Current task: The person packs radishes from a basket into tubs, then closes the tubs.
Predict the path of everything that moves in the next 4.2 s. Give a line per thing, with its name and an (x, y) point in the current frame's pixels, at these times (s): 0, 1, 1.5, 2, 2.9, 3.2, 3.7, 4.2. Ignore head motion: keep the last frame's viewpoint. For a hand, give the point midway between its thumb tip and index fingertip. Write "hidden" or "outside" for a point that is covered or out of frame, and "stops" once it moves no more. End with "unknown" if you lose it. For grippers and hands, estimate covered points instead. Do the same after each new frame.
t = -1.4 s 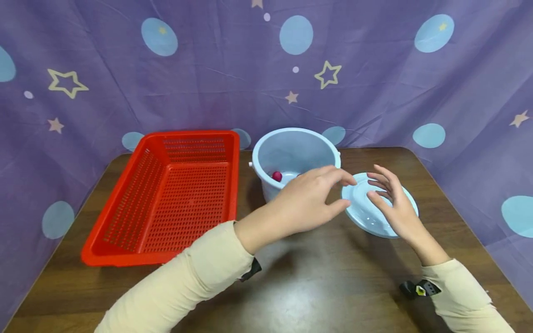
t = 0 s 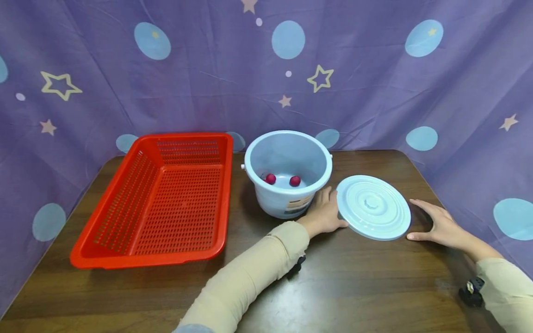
light blue round lid: (373, 206) (373, 202) (374, 201) (380, 200) (400, 198) (397, 198) (362, 188) (308, 176)
left hand: (336, 207) (336, 204) (337, 202) (339, 199) (350, 195) (347, 197) (313, 189) (261, 178)
right hand: (403, 218) (397, 213) (398, 212) (408, 210) (433, 212) (430, 212) (394, 198) (346, 180)

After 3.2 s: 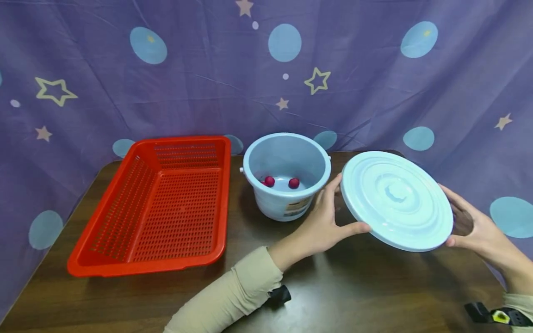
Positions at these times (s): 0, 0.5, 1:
light blue round lid: (397, 199) (362, 188) (310, 175)
left hand: (346, 198) (312, 191) (261, 181)
right hand: (428, 212) (393, 198) (345, 181)

